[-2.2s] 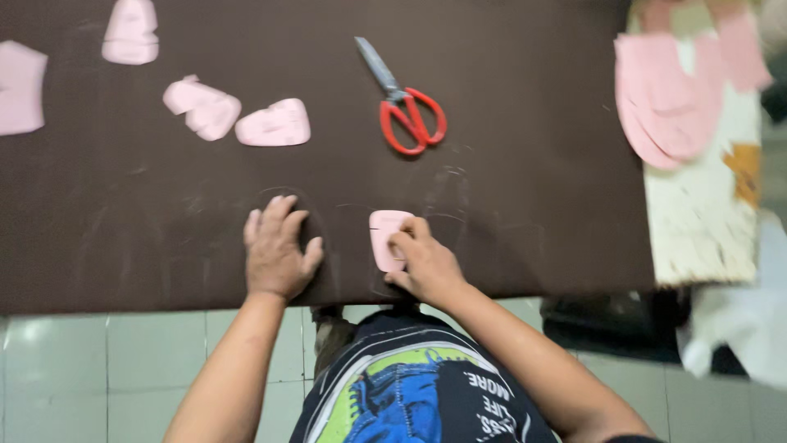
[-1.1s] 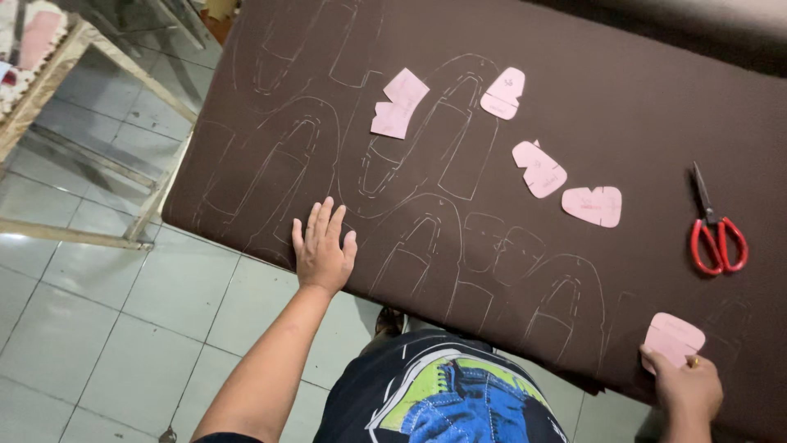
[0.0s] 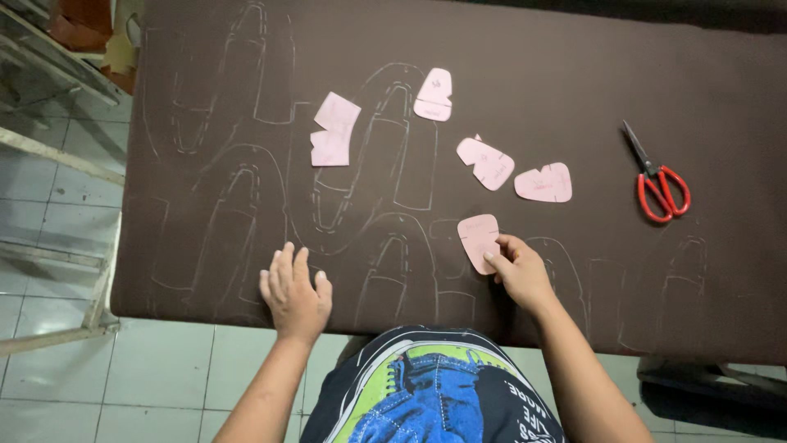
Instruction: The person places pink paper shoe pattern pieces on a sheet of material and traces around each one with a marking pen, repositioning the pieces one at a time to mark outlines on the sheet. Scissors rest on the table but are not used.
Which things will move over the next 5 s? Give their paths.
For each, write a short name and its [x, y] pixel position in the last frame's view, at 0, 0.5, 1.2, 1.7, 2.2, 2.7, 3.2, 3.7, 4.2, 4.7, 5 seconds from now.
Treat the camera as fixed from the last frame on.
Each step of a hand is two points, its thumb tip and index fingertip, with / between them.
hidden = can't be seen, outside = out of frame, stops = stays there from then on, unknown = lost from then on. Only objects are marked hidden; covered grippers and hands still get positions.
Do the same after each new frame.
pink paper pattern piece with small notch: [480, 242] [507, 171] [469, 152] [455, 202] [453, 198] [464, 174] [451, 195] [450, 198] stops
pink paper pattern piece with dangling triangular scrap: [486, 162] [486, 148] [482, 112] [473, 119] stops
pink paper pattern piece with red writing: [544, 183] [544, 183] [576, 163] stops
left hand: [322, 276]/[304, 249] [404, 271]/[393, 235] [425, 146]/[422, 111] [424, 218]/[425, 187] [437, 227]/[434, 179] [422, 213]/[421, 177] [429, 223]/[434, 199] [432, 225]/[431, 207] [430, 226]/[424, 193] stops
right hand: [489, 255]/[490, 241] [521, 173]/[522, 153] [490, 160]/[487, 159] [467, 208]/[473, 211] [462, 214]/[477, 175] [482, 195]/[488, 188] [468, 226]/[471, 193] [472, 224]/[468, 203] [470, 226]/[468, 206] [471, 204]/[473, 179] [458, 187]/[467, 176]

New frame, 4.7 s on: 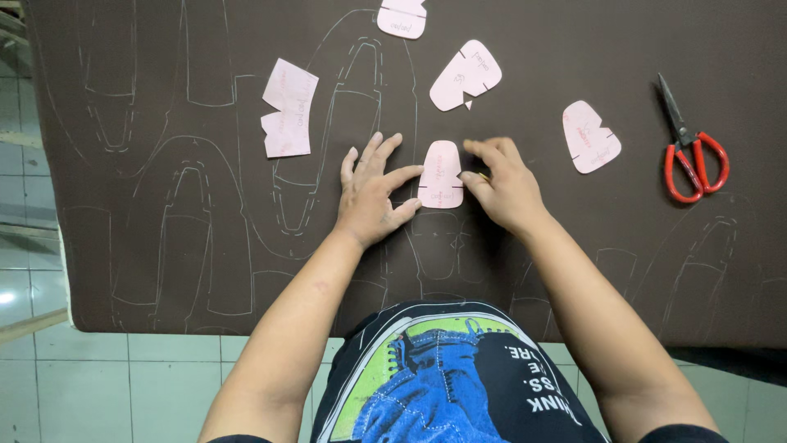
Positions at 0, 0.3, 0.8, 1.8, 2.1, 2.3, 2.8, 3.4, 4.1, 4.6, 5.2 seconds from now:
thin yellow marking pen: [483, 176] hidden hidden [478, 176] [477, 177] [477, 177] [479, 178] [478, 180] [434, 162] [424, 174] [427, 155]
left hand: [418, 206]/[419, 172] [417, 205]/[416, 167] [421, 207]/[415, 161] [422, 205]/[417, 166] [423, 206]/[418, 165] [423, 207]/[418, 166] [423, 206]/[418, 165] [424, 206]/[419, 170] [453, 220]/[433, 182] [451, 225]/[442, 204] [448, 227]/[442, 203]
right hand: [465, 178]/[468, 147] [448, 162]/[459, 146] [449, 207]/[455, 187] [454, 203]/[465, 145] [454, 203]/[464, 146] [455, 203]/[464, 146] [454, 200]/[463, 145] [453, 201]/[463, 148] [441, 168]/[439, 165] [431, 181]/[426, 177] [426, 154]/[429, 151]

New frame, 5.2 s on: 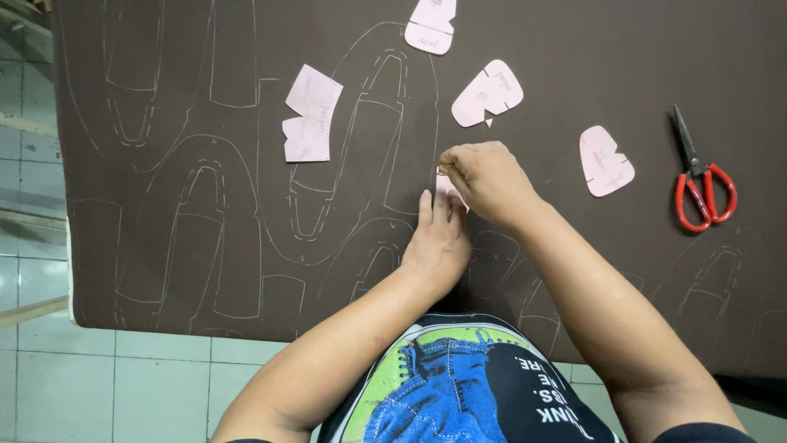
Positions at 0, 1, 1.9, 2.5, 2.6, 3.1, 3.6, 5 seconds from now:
pink paper pattern piece with small notch: [450, 186] [452, 182] [456, 185] [456, 187] [457, 187] [456, 187] [457, 188] [500, 190]
thin yellow marking pen: [443, 169] [448, 148] [484, 181] [486, 190] [479, 194] [481, 204] [453, 229] hidden
left hand: [457, 240]/[451, 216] [455, 236]/[453, 208] [453, 231]/[457, 201] [435, 208]/[454, 200] [434, 208]/[454, 199] [437, 208]/[451, 200] [431, 204]/[448, 203] [466, 225]/[465, 202]
right hand: [441, 167]/[444, 165] [447, 150]/[450, 147] [481, 184]/[484, 180] [484, 195]/[487, 191] [480, 198]/[482, 193] [483, 214]/[485, 208] [454, 238]/[457, 229] [510, 229]/[519, 210]

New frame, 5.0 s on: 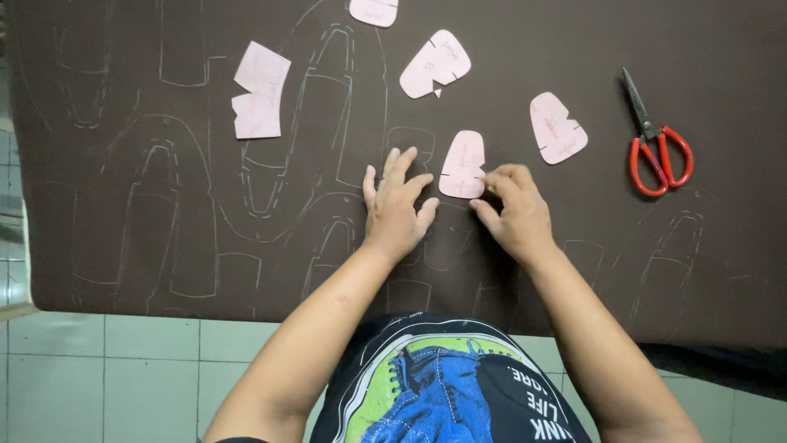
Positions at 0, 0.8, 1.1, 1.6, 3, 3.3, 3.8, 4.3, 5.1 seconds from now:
thin yellow marking pen: hidden hidden hidden hidden [482, 158] [434, 171] [441, 167] [440, 142] [477, 166]
left hand: [432, 203]/[429, 180] [429, 198]/[427, 185] [428, 198]/[427, 184] [427, 199]/[426, 185] [451, 212]/[449, 196] [456, 226]/[448, 221] [457, 222]/[444, 191] [460, 216]/[453, 194] [452, 200]/[459, 191]
right hand: [474, 205]/[482, 185] [470, 199]/[471, 174] [469, 200]/[471, 174] [468, 201]/[470, 177] [478, 173]/[472, 158] [439, 173]/[437, 170] [440, 170]/[441, 165] [440, 144]/[442, 140] [480, 171]/[482, 165]

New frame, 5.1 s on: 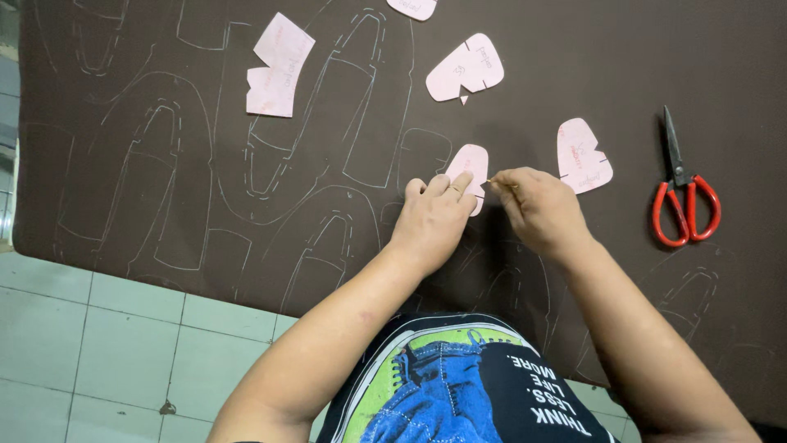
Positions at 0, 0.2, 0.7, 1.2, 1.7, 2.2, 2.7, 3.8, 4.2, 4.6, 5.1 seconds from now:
pink paper pattern piece with small notch: [466, 178] [467, 179] [468, 180] [467, 180] [467, 180] [468, 178] [466, 181] [510, 195] [508, 194] [476, 184] [461, 190]
thin yellow marking pen: [492, 182] [491, 188] [493, 196] [487, 196] [490, 213] [447, 209] [495, 155] [548, 202] [540, 192] [514, 211] [480, 237]
left hand: [459, 213]/[468, 204] [458, 212]/[467, 203] [454, 207]/[464, 207] [453, 203]/[462, 203] [445, 202]/[464, 203] [448, 197]/[461, 191] [446, 194]/[461, 163] [464, 217]/[460, 202] [471, 236]/[479, 209] [445, 207]/[450, 202] [445, 206]/[440, 185]
right hand: [495, 188]/[497, 182] [488, 197]/[491, 191] [498, 204]/[500, 197] [491, 205]/[491, 196] [491, 221]/[494, 214] [451, 220]/[451, 211] [482, 176]/[486, 162] [521, 226]/[544, 180] [516, 226]/[542, 172] [499, 215]/[504, 209] [470, 234]/[472, 224]

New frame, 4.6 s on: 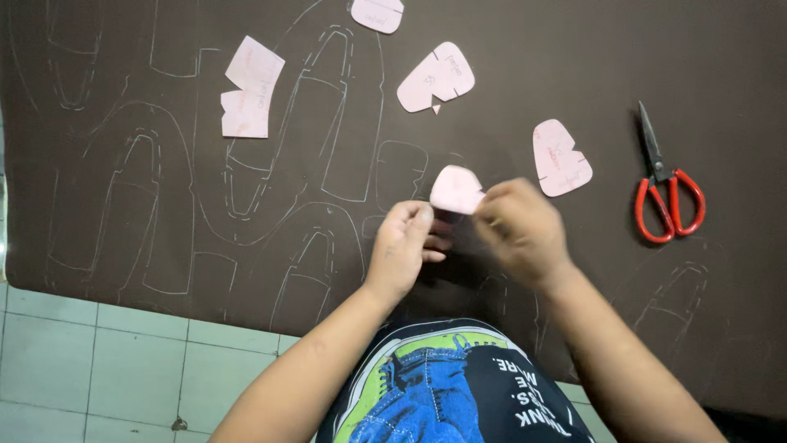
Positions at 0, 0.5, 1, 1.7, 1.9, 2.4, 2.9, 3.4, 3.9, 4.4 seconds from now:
pink paper pattern piece with small notch: [457, 191] [445, 196] [447, 196] [447, 196] [447, 196] [447, 197] [447, 196] [482, 241] [496, 196] [488, 203]
thin yellow marking pen: [499, 214] [466, 242] [469, 238] [477, 171] [468, 171] [454, 167] [466, 165] [521, 217] [530, 202] [524, 197]
left hand: [430, 214]/[435, 209] [430, 213]/[425, 192] [429, 209]/[426, 193] [427, 208]/[426, 192] [428, 206]/[427, 191] [427, 205]/[427, 191] [427, 206]/[427, 191] [450, 241]/[455, 229] [469, 229]/[468, 176] [466, 231]/[467, 180]
right hand: [483, 220]/[486, 214] [456, 239]/[457, 231] [454, 237]/[457, 226] [466, 174]/[460, 167] [455, 175]/[450, 169] [451, 175]/[448, 168] [460, 167]/[459, 159] [514, 223]/[511, 238] [506, 215]/[513, 210] [508, 214]/[517, 200]

